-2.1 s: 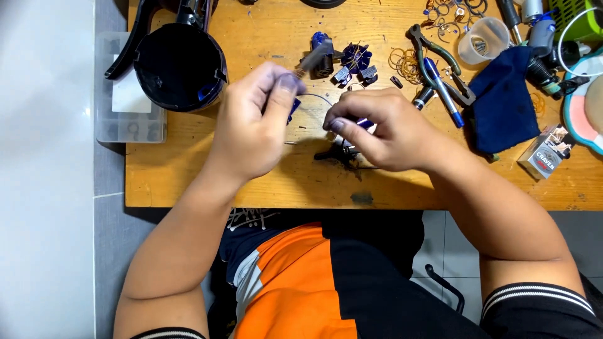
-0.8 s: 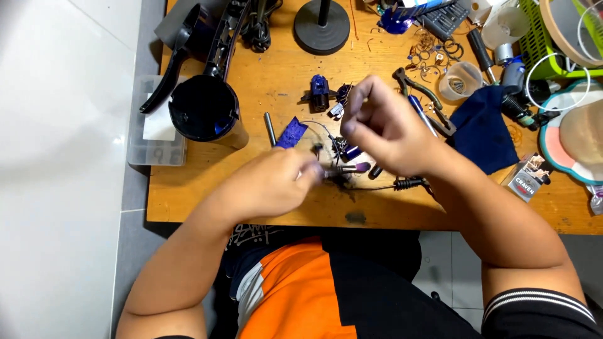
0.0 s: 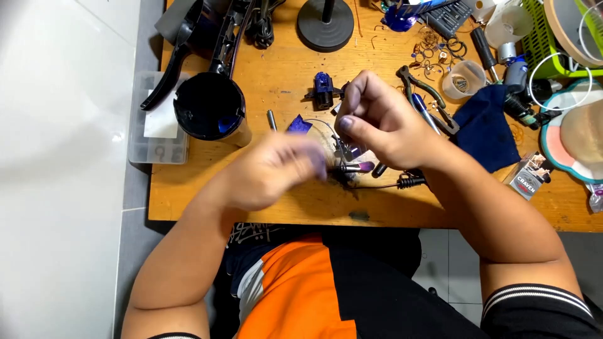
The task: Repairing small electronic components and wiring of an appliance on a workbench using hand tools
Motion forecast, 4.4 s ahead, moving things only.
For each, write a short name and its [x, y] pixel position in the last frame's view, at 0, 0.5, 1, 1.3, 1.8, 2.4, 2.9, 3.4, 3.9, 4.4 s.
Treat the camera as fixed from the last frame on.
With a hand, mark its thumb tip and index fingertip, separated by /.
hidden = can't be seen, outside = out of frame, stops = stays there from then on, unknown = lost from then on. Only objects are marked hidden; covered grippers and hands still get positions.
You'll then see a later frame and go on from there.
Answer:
flat metal strip wound with copper wire: [318, 135] [310, 111] [313, 112] [310, 99] [324, 172] [329, 167] [290, 87] [340, 188] [309, 98] [309, 97]
left hand: [309, 143]/[326, 157] [302, 138]/[308, 151] [306, 126]/[316, 145] [307, 123]/[318, 140] [305, 148]/[311, 162] [305, 137]/[319, 151] [299, 125]/[307, 137] [316, 142]/[324, 160] [308, 129]/[315, 145] [319, 137]/[335, 149]
right hand: [342, 126]/[345, 115] [339, 143]/[345, 133] [341, 142]/[346, 133] [342, 142]/[350, 134] [344, 138]/[349, 131] [341, 135]/[350, 127] [341, 136]/[351, 130] [343, 129]/[353, 123] [346, 134]/[356, 130] [351, 127]/[362, 122]

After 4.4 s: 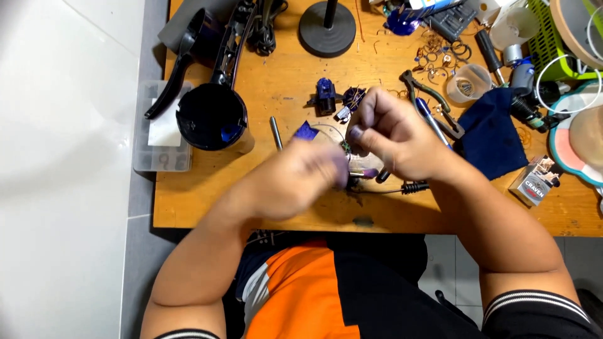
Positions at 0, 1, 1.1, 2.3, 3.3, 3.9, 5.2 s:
flat metal strip wound with copper wire: [311, 106] [311, 105] [312, 105] [316, 111] [326, 134] [341, 202] [330, 161]
left hand: [321, 146]/[337, 157] [309, 131]/[318, 145] [323, 139]/[335, 156] [313, 121]/[327, 142] [320, 148]/[320, 167] [327, 168]/[329, 187] [325, 156]/[324, 171]

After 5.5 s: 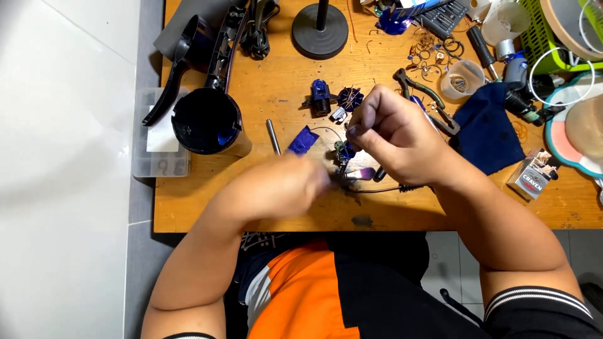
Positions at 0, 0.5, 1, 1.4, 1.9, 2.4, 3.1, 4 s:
flat metal strip wound with copper wire: [334, 179] [312, 111] [294, 84] [315, 117] [294, 80] [305, 96] [339, 167] [334, 157]
left hand: [326, 166]/[332, 181] [308, 138]/[309, 149] [297, 106]/[310, 120] [313, 139]/[313, 153] [302, 106]/[314, 124] [303, 114]/[319, 127] [321, 159]/[330, 178] [316, 156]/[322, 175]
right hand: [353, 129]/[364, 126] [348, 136]/[359, 133] [352, 127]/[364, 124] [355, 128]/[367, 124] [355, 124]/[366, 121] [355, 127]/[355, 123] [346, 140]/[345, 156] [344, 152]/[348, 164]

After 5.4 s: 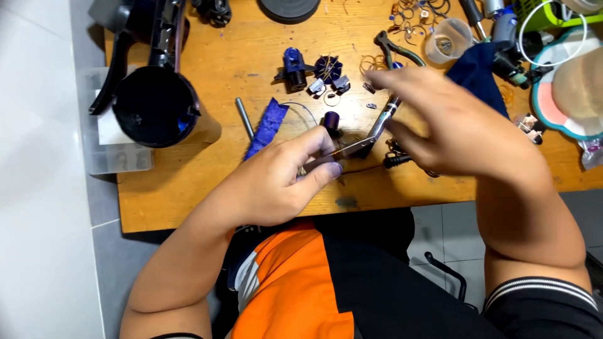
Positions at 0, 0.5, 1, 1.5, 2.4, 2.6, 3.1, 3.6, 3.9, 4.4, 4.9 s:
flat metal strip wound with copper wire: [339, 153] [350, 147] [331, 133] [329, 137] [360, 131] [361, 129] [395, 148] [390, 147] [388, 146] [388, 137] [408, 116]
left hand: [337, 171]/[328, 169] [343, 162]/[339, 165] [326, 152]/[323, 160] [324, 150]/[322, 151] [351, 145]/[353, 144] [353, 145]/[354, 145] [379, 157]/[377, 147] [369, 152]/[369, 154] [362, 145]/[367, 149] [361, 133]/[357, 151] [331, 134]/[330, 116]
right hand: [381, 136]/[367, 98] [380, 150]/[372, 125] [348, 159]/[332, 161] [352, 146]/[350, 157] [412, 118]/[398, 75] [397, 129]/[387, 103] [433, 143]/[429, 130] [413, 155]/[415, 140] [405, 149]/[405, 135] [397, 141]/[397, 124] [430, 130]/[414, 126]

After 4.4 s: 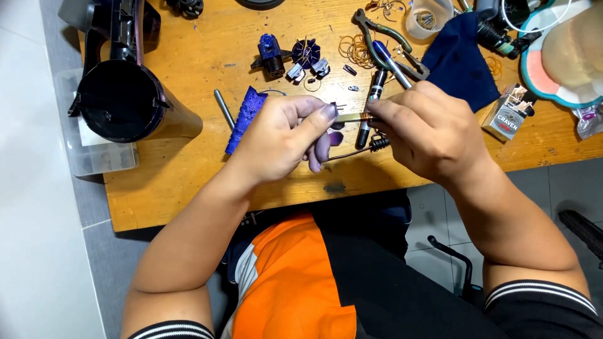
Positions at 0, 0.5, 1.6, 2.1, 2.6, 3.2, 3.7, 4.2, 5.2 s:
flat metal strip wound with copper wire: [364, 117] [385, 94] [352, 130] [344, 129] [348, 126] [346, 121] [345, 125] [338, 128] [333, 123]
blue wrapped battery pack: [245, 121] [241, 122] [233, 117] stops
small circuit board with purple cylinder and wires: hidden [306, 115] [290, 100] stops
left hand: [335, 114]/[333, 134] [315, 121]/[313, 102] [319, 137]/[325, 129] [314, 129]/[317, 131] [315, 135]/[324, 126] [315, 133]/[318, 119] [317, 134]/[321, 121] [311, 134]/[320, 120] [307, 130]/[311, 126]
right hand: [373, 121]/[372, 103] [405, 106]/[392, 104] [366, 136]/[359, 119] [363, 131]/[361, 119] [363, 129]/[361, 116] [363, 123]/[362, 114] [365, 123]/[364, 116] [361, 126]/[358, 114] [357, 125]/[355, 117]

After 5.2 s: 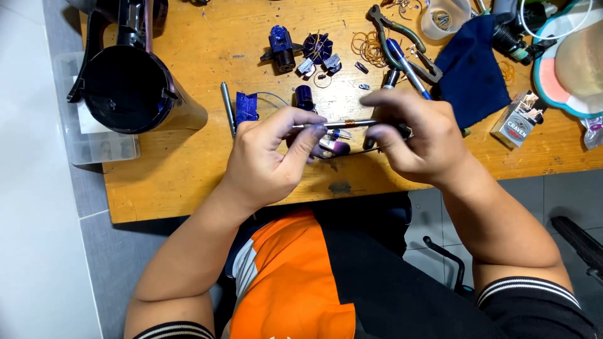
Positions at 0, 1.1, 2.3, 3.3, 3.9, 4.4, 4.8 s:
flat metal strip wound with copper wire: [348, 123] [356, 122] [345, 114] [379, 124] [357, 152] [355, 167] [348, 166]
left hand: [321, 130]/[325, 126] [334, 126]/[338, 118] [324, 131]/[330, 119] [354, 159]/[357, 144] [335, 144]/[333, 156] [333, 169]/[338, 161] [331, 171]/[336, 169]
right hand: [372, 127]/[369, 118] [388, 118]/[384, 99] [393, 106]/[382, 110] [389, 149]/[391, 135] [392, 157]/[375, 152] [381, 167]/[370, 158] [377, 176]/[363, 156]

